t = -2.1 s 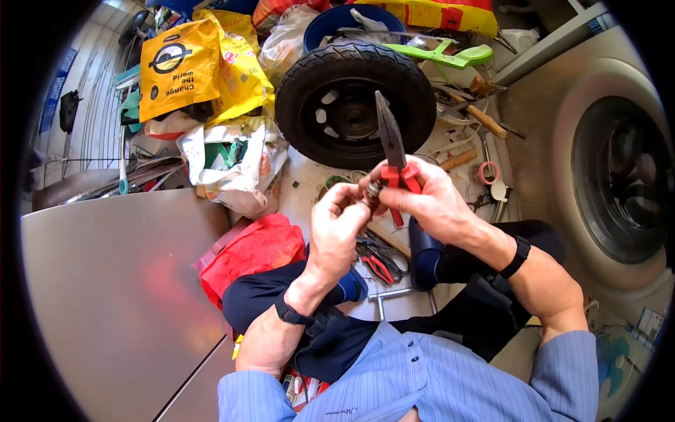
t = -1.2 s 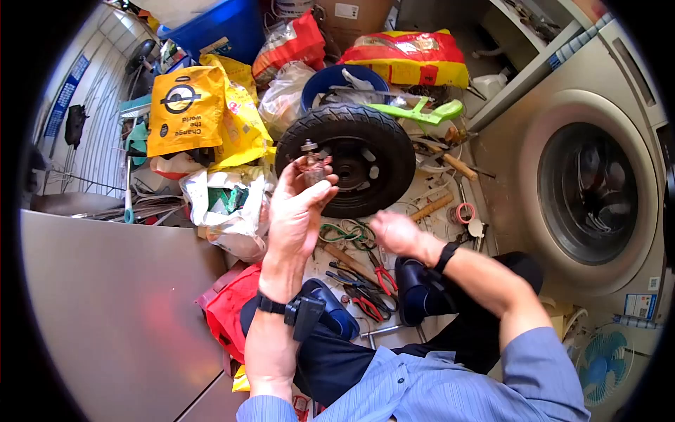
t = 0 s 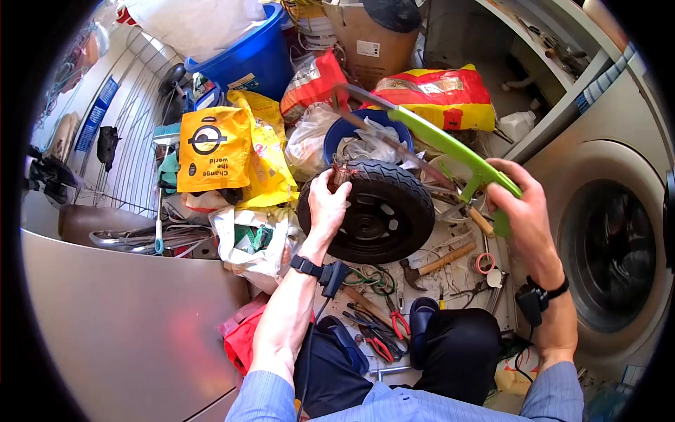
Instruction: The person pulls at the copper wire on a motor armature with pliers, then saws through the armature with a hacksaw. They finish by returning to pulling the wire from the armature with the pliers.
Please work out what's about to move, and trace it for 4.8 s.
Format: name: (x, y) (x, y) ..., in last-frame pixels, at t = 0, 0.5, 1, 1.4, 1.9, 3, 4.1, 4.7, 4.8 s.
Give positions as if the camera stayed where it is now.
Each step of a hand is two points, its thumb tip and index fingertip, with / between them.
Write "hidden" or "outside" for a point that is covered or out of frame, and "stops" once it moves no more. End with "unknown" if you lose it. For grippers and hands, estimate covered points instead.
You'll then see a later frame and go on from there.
green-handled hacksaw: (438, 148) (423, 197) (424, 210) (422, 211) (387, 177) (374, 184) (373, 185) (366, 174) (365, 177)
right hand: (490, 184)/(486, 160) (467, 248)/(460, 223) (476, 269)/(469, 241) (474, 268)/(467, 243) (428, 216)/(420, 203) (411, 228)/(406, 209) (409, 240)/(407, 215) (402, 221)/(398, 198) (398, 230)/(398, 204)

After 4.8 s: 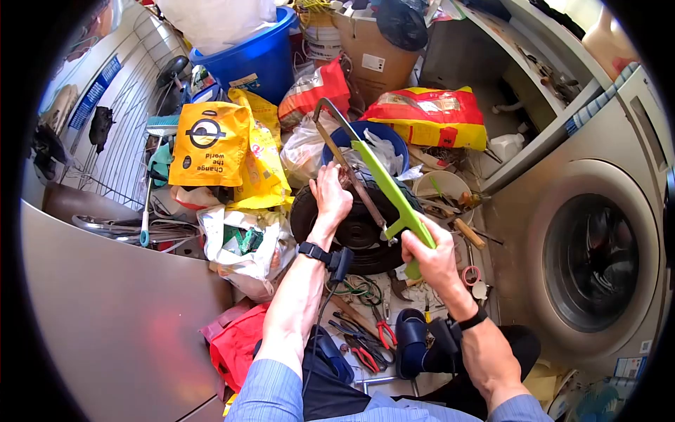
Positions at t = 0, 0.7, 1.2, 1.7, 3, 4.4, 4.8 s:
copper-wound motor armature: (343, 176) (324, 175) (351, 184) stops
green-handled hacksaw: (378, 179) (379, 205) (389, 190) (403, 176) (423, 231) (395, 198) (380, 171)
left hand: (339, 187)/(338, 165) (324, 182)/(326, 166) (347, 190)/(350, 174) stops
right hand: (404, 232)/(404, 208) (412, 260)/(409, 238) (415, 242)/(412, 222) (431, 214)/(426, 197) (451, 286)/(442, 273) (413, 250)/(406, 248) (399, 218)/(396, 221)

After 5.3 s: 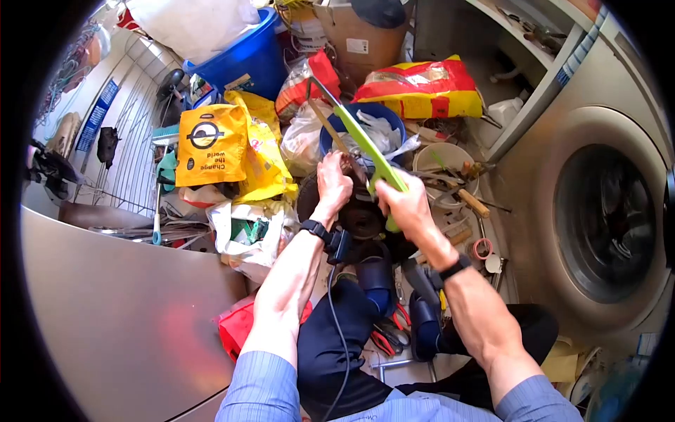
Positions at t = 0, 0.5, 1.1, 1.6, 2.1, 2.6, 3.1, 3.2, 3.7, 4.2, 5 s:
copper-wound motor armature: (346, 164) (344, 162) (344, 163) (306, 157) (305, 264) (356, 249) (308, 271) (307, 261) (300, 254) (293, 267) (295, 270)
red-handled long-nose pliers: (400, 313) (400, 313) (400, 313) (400, 313) (400, 313) (400, 313) (400, 313) (400, 313) (395, 305) (398, 315) (349, 280)
green-handled hacksaw: (358, 140) (360, 138) (364, 142) (463, 141) (385, 145) (391, 148) (401, 154) (416, 154) stops
left hand: (339, 170)/(341, 152) (338, 170)/(342, 154) (340, 169)/(344, 153) (315, 173)/(319, 156) (338, 273)/(330, 243) (386, 263)/(377, 233) (344, 282)/(338, 254) (340, 272)/(333, 245) (325, 267)/(316, 249) (313, 272)/(304, 257) (320, 274)/(308, 263)
right hand: (380, 182)/(378, 186) (382, 177)/(380, 183) (391, 178)/(391, 185) (537, 219)/(530, 204) (452, 165)/(447, 164) (444, 167)/(434, 156) (462, 215)/(459, 192) (439, 238)/(436, 220) (395, 312)/(399, 304) (400, 317)/(403, 315) (345, 306)/(338, 269)

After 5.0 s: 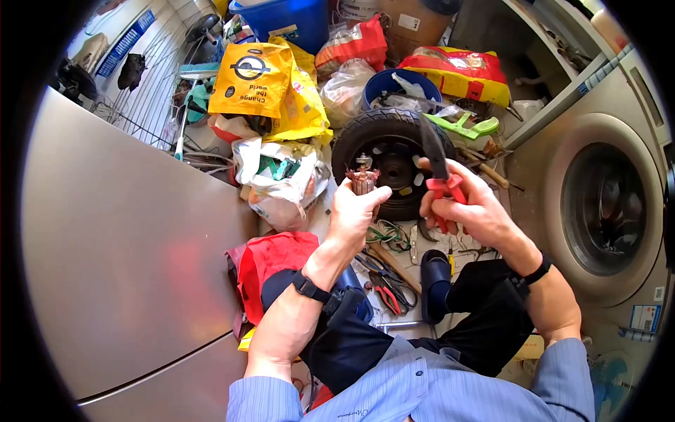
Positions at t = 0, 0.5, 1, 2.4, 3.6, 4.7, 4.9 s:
copper-wound motor armature: (363, 181) (356, 192) (372, 199) (361, 197) (372, 191) (370, 187) (369, 183)
red-handled long-nose pliers: (440, 177) (414, 202) (416, 198) (409, 211) (413, 209) (415, 206) (423, 202)
left hand: (389, 187)/(376, 177) (378, 198)/(367, 188) (397, 208)/(385, 195) (382, 196)/(370, 191) (396, 193)/(380, 180) (390, 188)/(382, 180) (382, 184)/(379, 178)
right hand: (434, 200)/(425, 171) (428, 208)/(425, 197) (435, 194)/(434, 180) (417, 221)/(427, 217) (426, 216)/(429, 211) (423, 216)/(431, 215) (439, 211)/(442, 205)

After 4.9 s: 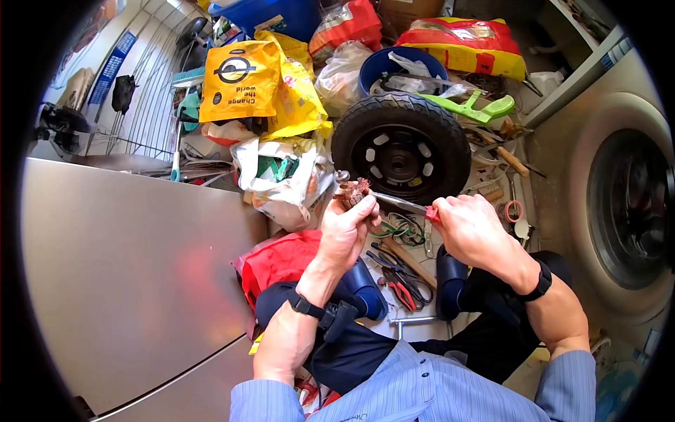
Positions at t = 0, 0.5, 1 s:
left hand: (369, 195)/(367, 187) (381, 201)/(373, 184) (378, 211)/(371, 187)
right hand: (440, 220)/(444, 213) (440, 206)/(438, 193) (435, 207)/(438, 199)

